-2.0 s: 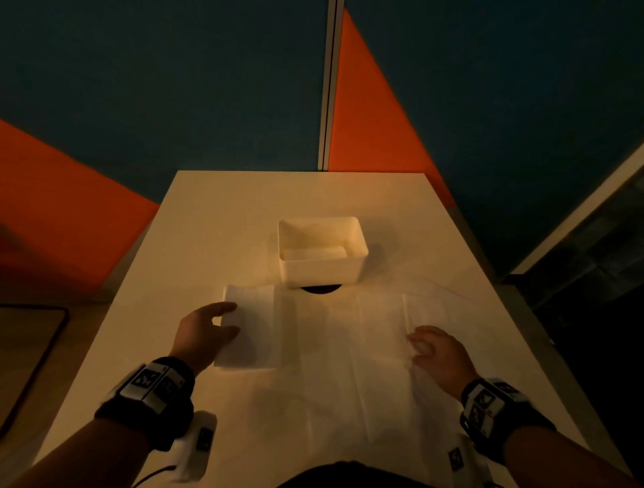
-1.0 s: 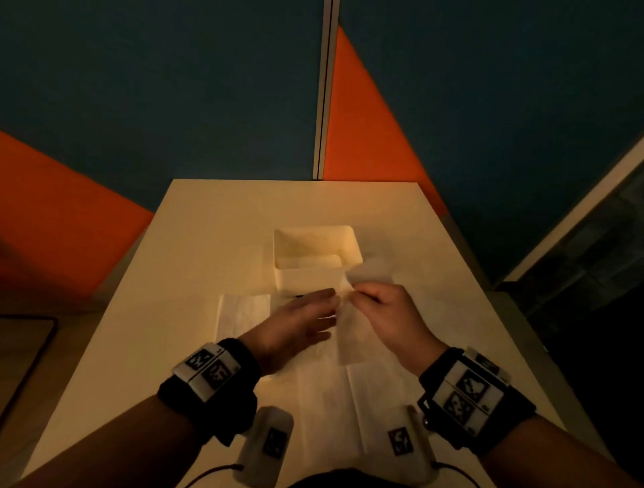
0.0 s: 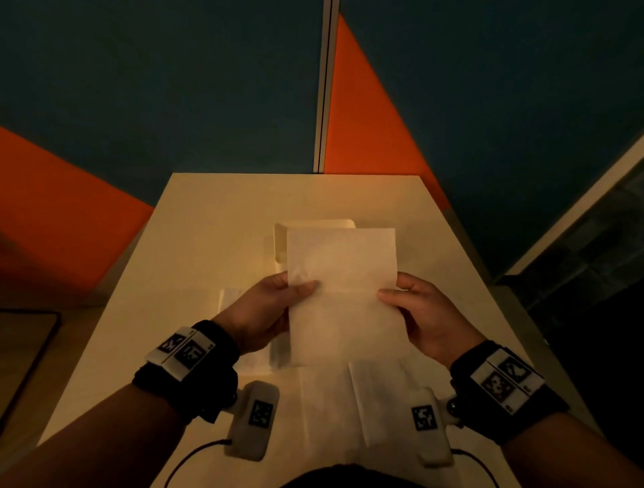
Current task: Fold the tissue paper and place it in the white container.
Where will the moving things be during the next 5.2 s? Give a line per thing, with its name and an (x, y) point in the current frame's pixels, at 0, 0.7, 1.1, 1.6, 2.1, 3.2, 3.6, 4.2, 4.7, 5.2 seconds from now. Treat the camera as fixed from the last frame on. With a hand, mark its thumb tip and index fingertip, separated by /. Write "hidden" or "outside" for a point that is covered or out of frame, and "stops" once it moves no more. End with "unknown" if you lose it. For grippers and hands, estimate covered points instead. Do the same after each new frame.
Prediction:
white tissue sheet: (344, 295) (337, 350) (254, 319) (244, 328) (239, 315) (239, 315) (239, 315) (239, 315) hidden hidden
white tissue sheet: (357, 405) (357, 405) (357, 405) (357, 405) (360, 380) (335, 292) (359, 326) (319, 338) (250, 331) (248, 334)
left hand: (315, 283)/(328, 280) (328, 329)/(342, 314) (251, 308)/(255, 292) (240, 330)/(239, 308) (263, 321)/(255, 296) (314, 276)/(319, 281) (297, 311)/(321, 301) (305, 326)/(323, 305) (244, 329)/(249, 298) (235, 338)/(242, 305)
right hand: (376, 294)/(364, 279) (354, 296)/(341, 289) (402, 347)/(402, 347) (381, 372)/(403, 371) (373, 342)/(383, 343) (363, 299)/(354, 282) (381, 299)/(377, 299) (382, 293)/(372, 274) (443, 363)/(408, 341) (428, 357)/(412, 356)

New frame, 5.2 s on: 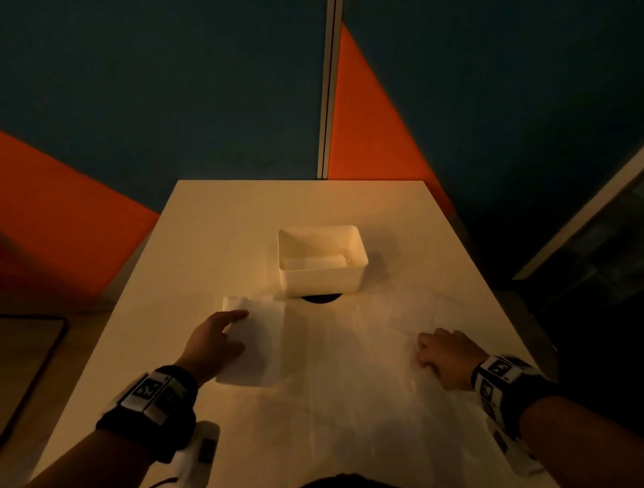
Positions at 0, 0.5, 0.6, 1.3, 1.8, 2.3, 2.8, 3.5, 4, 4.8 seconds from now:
white tissue sheet: (252, 342) (247, 338) (249, 338) (241, 317) (241, 317) (241, 317) (241, 317) hidden hidden hidden
white tissue sheet: (402, 352) (403, 350) (402, 348) (371, 305) (342, 304) (366, 332) (338, 372) (249, 336) (249, 335) (243, 313)
white tissue sheet: hidden hidden hidden hidden hidden hidden hidden (429, 336) (429, 336) (391, 299)
left hand: (239, 346)/(246, 313) (233, 343)/(237, 311) (233, 343)/(237, 310) (321, 336)/(312, 310) (323, 292)/(332, 291) (308, 321)/(327, 308) (323, 356)/(342, 347) (238, 353)/(244, 324) (236, 350)/(241, 320) (328, 316)/(327, 297)
right hand: (434, 365)/(418, 365) (424, 367)/(417, 363) (415, 358)/(413, 355) (390, 284)/(384, 276) (363, 301)/(359, 277) (387, 305)/(379, 303) (354, 325)/(344, 314) (429, 366)/(414, 353) (425, 363)/(421, 337) (385, 300)/(383, 285)

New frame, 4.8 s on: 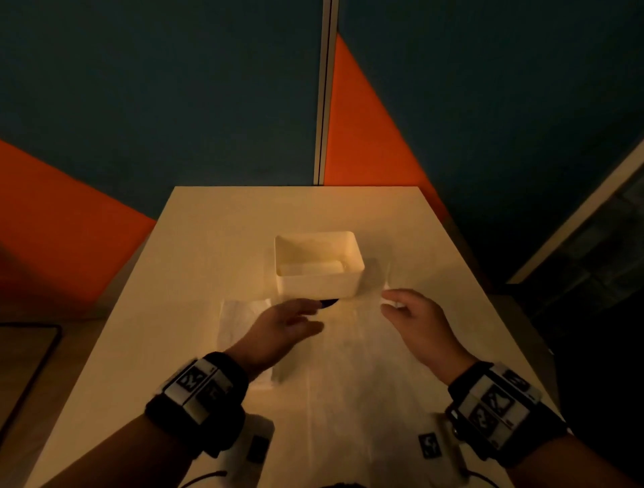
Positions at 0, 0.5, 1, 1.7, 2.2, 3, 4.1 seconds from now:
white tissue sheet: (387, 304) (332, 301) (340, 297) (368, 327) (344, 359) (246, 342) (240, 316)
white tissue sheet: hidden hidden hidden hidden hidden (405, 344) (387, 309)
left hand: (325, 321)/(323, 303) (320, 285)/(353, 305) (314, 280)/(337, 289) (298, 300)/(323, 301) (333, 335)/(350, 325) (231, 345)/(237, 321) (309, 326)/(311, 306)
right hand: (381, 304)/(379, 290) (306, 321)/(296, 293) (374, 282)/(375, 273) (394, 301)/(391, 302) (366, 314)/(354, 304) (419, 383)/(413, 340) (388, 306)/(393, 320)

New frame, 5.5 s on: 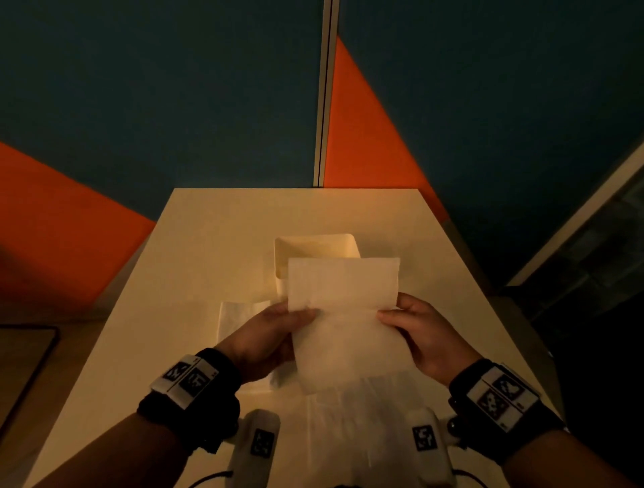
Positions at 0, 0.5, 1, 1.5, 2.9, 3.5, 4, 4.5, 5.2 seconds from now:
white tissue sheet: (347, 320) (342, 381) (245, 346) (243, 345) (238, 323) (238, 323) (238, 323) (238, 323) hidden
white tissue sheet: hidden hidden (411, 340) (411, 340) (358, 333) (335, 318) (349, 319) (336, 385) (246, 347)
left hand: (319, 310)/(329, 305) (331, 350)/(351, 342) (238, 340)/(244, 319) (231, 349)/(231, 323) (338, 308)/(351, 311) (311, 298)/(331, 301) (309, 295)/(327, 301) (319, 351)/(342, 341) (235, 350)/(235, 325)
right hand: (377, 313)/(365, 297) (357, 332)/(352, 338) (435, 348)/(430, 332) (419, 362)/(411, 341) (343, 311)/(344, 317) (366, 294)/(376, 281) (377, 314)/(369, 300) (358, 332)/(345, 326) (422, 383)/(405, 332)

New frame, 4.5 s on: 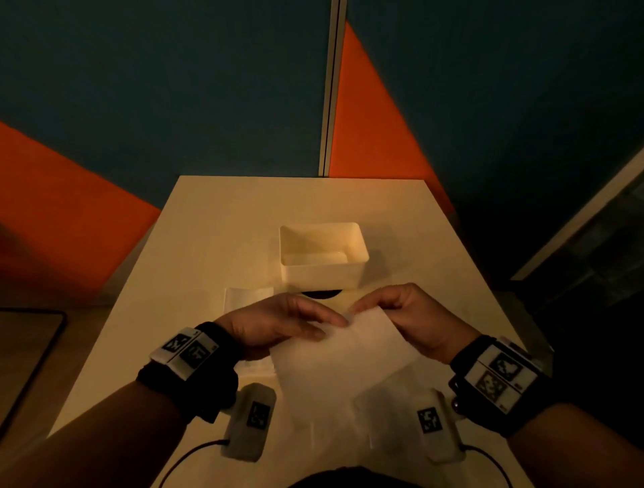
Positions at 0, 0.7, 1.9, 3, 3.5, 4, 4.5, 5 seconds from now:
white tissue sheet: (342, 362) (252, 329) (253, 345) (253, 345) (253, 345) hidden hidden hidden
white tissue sheet: hidden (411, 334) (392, 301) (366, 333) (335, 360) (251, 328) (249, 329) (249, 316)
left hand: (324, 334)/(347, 325) (240, 333)/(241, 310) (290, 318)/(275, 282) (316, 327)/(330, 308) (322, 346)/(341, 329) (242, 330)/(241, 312) (240, 331)/(239, 311) (238, 326)/(235, 308)
right hand: (362, 317)/(350, 311) (424, 370)/(409, 320) (401, 284)/(395, 270) (382, 305)/(380, 301) (364, 320)/(355, 300) (435, 368)/(424, 335) (435, 356)/(423, 336) (433, 334)/(431, 342)

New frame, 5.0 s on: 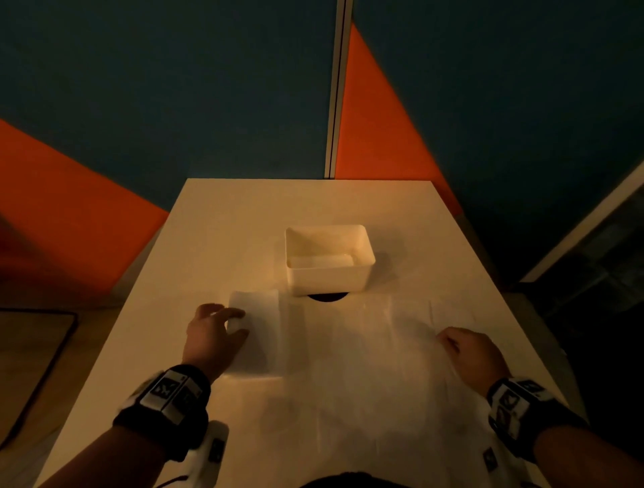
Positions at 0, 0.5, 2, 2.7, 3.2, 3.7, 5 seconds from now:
white tissue sheet: (431, 332) (375, 316) (360, 368) (259, 328) (258, 328) (258, 315) (258, 315)
white tissue sheet: hidden hidden hidden (411, 345) (411, 345) (414, 345) (350, 313)
left hand: (244, 329)/(241, 311) (343, 302)/(352, 299) (340, 320)/(357, 324) (252, 327)/(252, 306) (246, 338)/(243, 309) (267, 324)/(261, 296) (332, 296)/(342, 299)
right hand: (441, 338)/(438, 346) (366, 299)/(362, 303) (376, 324)/(370, 328) (419, 383)/(415, 337) (435, 373)/(416, 344) (429, 328)/(430, 338) (382, 313)/(373, 296)

